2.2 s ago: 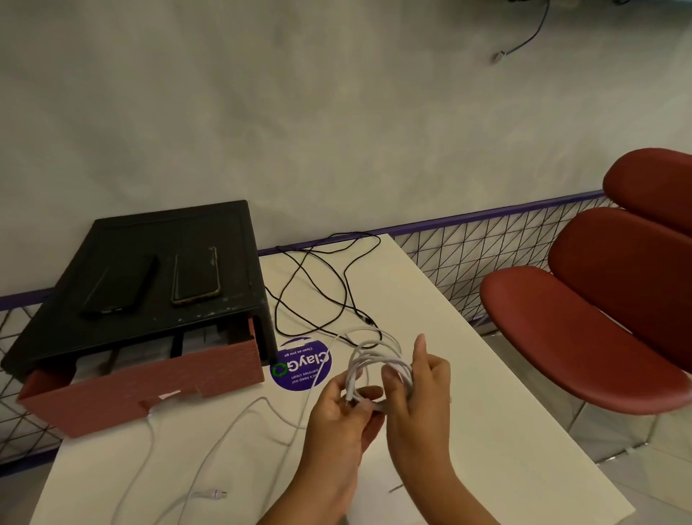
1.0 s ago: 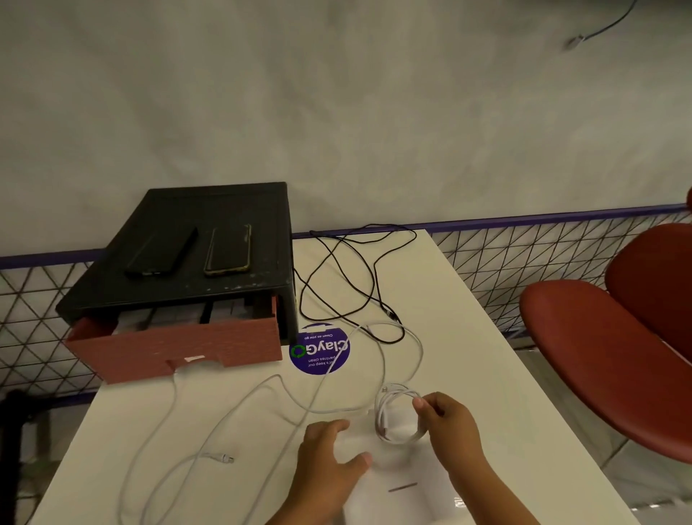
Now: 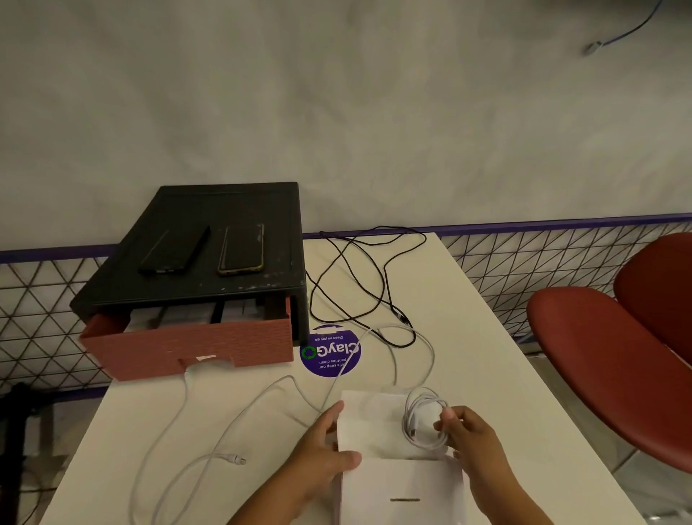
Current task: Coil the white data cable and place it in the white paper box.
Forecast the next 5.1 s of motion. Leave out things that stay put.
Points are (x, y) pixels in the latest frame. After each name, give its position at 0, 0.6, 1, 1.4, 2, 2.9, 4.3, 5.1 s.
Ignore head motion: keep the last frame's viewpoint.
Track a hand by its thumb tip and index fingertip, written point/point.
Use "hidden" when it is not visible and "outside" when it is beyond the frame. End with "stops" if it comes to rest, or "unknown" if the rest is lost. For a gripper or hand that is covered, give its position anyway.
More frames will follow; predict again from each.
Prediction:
coiled white data cable: (426, 420) (379, 448) (363, 469) (346, 471) hidden hidden hidden hidden
white paper box: (400, 478) (405, 475) (382, 489) (355, 491) (372, 489) (386, 489) (324, 502) (332, 510)
left hand: (358, 462)/(347, 407) (373, 462)/(357, 384) (357, 471)/(340, 397) (329, 471)/(317, 407) (339, 505)/(351, 440) (249, 484)/(243, 425) (300, 516)/(284, 445) outside/(312, 444)
right hand: (443, 413)/(437, 430) (386, 431)/(384, 428) (369, 455)/(367, 459) (365, 473)/(360, 467) (404, 484)/(412, 451) (414, 469)/(420, 463) (360, 473)/(398, 416) (342, 504)/(370, 448)

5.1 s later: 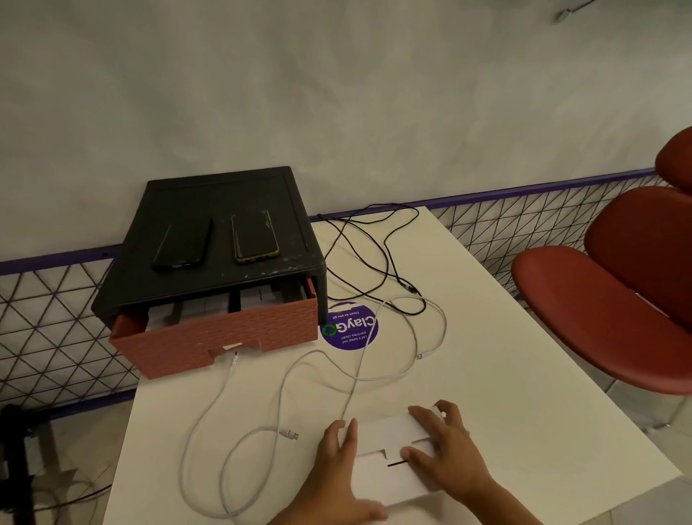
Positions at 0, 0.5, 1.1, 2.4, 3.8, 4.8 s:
white paper box: (391, 459) (394, 465) (416, 402) (401, 401) (372, 426) (372, 426)
red plastic drawer: (218, 333) (218, 333) (218, 333) (218, 333) (216, 333) (218, 410)
left hand: (384, 500)/(355, 409) (388, 503)/(368, 414) (400, 404)/(364, 352) (352, 345)/(388, 372) (205, 324)/(233, 344) (199, 416)/(244, 408)
right hand: (398, 454)/(407, 406) (411, 452)/(410, 427) (456, 399)/(443, 367) (434, 354)/(420, 340) (287, 284)/(294, 259) (282, 272)/(301, 256)

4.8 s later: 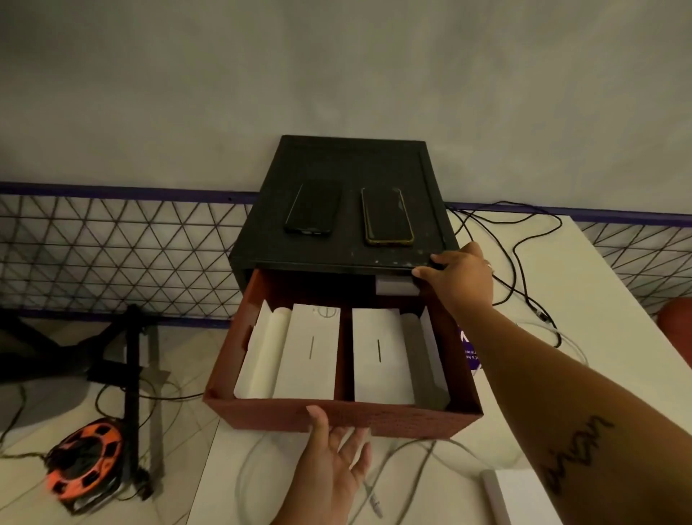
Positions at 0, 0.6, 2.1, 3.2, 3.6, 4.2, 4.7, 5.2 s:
white paper box: (519, 500) (519, 500) outside (634, 450) (338, 368) (273, 325) (280, 296) (283, 291)
red plastic drawer: (342, 409) (341, 470) (335, 449) stops
left hand: (315, 402)/(354, 405) (387, 491)/(392, 515) outside (567, 481)/(532, 433) (330, 384)/(316, 343) (262, 348)/(266, 319) (241, 339)/(244, 307) (245, 335)/(243, 301)
right hand: (415, 265)/(436, 251) (422, 280)/(436, 251) outside (634, 469)/(598, 420) (364, 372)/(357, 356) (293, 337)/(296, 320) (308, 317)/(302, 293) (307, 304)/(308, 291)

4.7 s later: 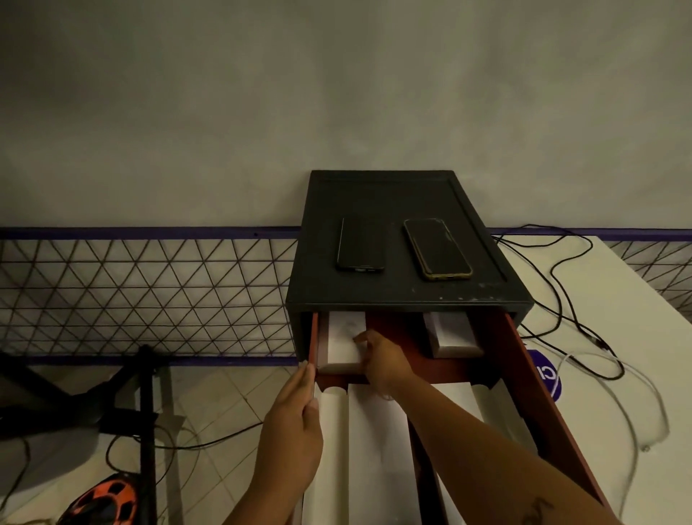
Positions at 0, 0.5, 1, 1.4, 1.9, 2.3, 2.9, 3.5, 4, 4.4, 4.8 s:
white paper box: (342, 340) (341, 333) (356, 329) (356, 329) hidden hidden hidden hidden hidden hidden hidden
red plastic drawer: (443, 487) (443, 487) outside (453, 466) (457, 386) (493, 383) outside stops
long white data cable: (633, 465) (633, 465) (633, 465) (633, 465) (633, 465) (572, 503) outside (657, 345) outside outside outside
left hand: (310, 391)/(307, 355) (315, 387)/(308, 349) outside (430, 449)/(430, 453) (408, 357)/(410, 361) (453, 378)/(453, 339) (519, 423)/(537, 446) (528, 304)/(543, 328) outside outside outside
right hand: (364, 359)/(354, 333) (361, 345)/(357, 330) (447, 367)/(443, 342) (604, 449)/(598, 421) outside (591, 504)/(576, 501) outside outside outside outside outside/(661, 138)

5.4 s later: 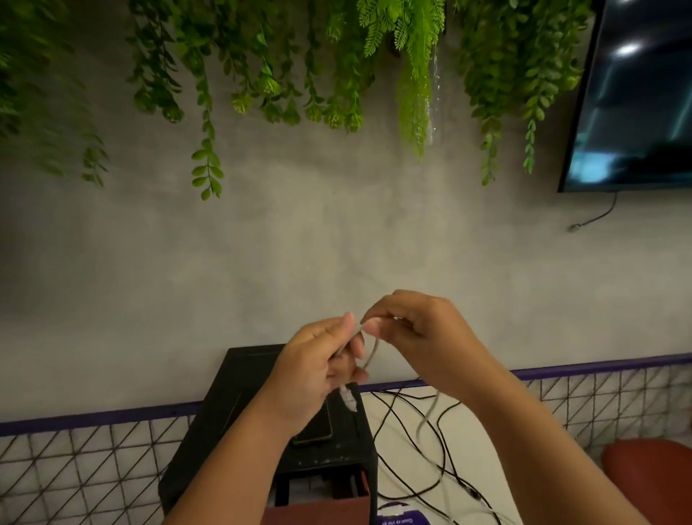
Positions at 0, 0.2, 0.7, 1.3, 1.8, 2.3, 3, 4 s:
long white data cable: (365, 349) (387, 342) (393, 302) (380, 260) (354, 253) (365, 278) (332, 265) (401, 325)
left hand: (356, 311)/(366, 356) (368, 302)/(361, 342) (365, 296)/(377, 302) (365, 265)/(371, 269) (325, 245)/(342, 241) (336, 263)/(376, 273) (334, 255)/(346, 238) (380, 297)/(397, 316)
right hand: (361, 320)/(356, 328) (371, 297)/(370, 323) (402, 268)/(386, 287) (388, 225)/(378, 246) (377, 241)/(368, 259) (376, 245)/(368, 263) (342, 335)/(337, 321) (390, 283)/(392, 308)

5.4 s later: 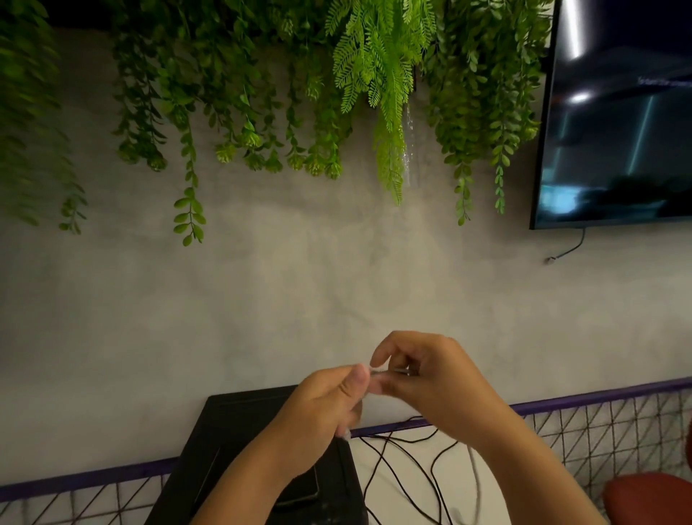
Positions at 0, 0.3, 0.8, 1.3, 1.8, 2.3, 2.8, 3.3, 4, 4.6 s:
long white data cable: (373, 381) (359, 372) (333, 373) (301, 354) (344, 394) (363, 413) (369, 408) (346, 390) (324, 401) (348, 390)
left hand: (372, 359)/(385, 398) (334, 343)/(367, 370) (297, 335)/(320, 353) (265, 329)/(289, 340) (366, 397)/(361, 422) (362, 400)/(364, 437) (365, 371)/(368, 408) (304, 341)/(343, 380) (308, 354)/(321, 381) (324, 359)/(346, 371)
right hand: (355, 381)/(370, 376) (375, 334)/(362, 365) (379, 343)/(368, 352) (380, 421)/(365, 415) (352, 457)/(334, 459) (388, 410)/(379, 418) (389, 343)/(387, 346) (360, 360)/(357, 376) (377, 404)/(354, 397) (351, 402)/(349, 371)

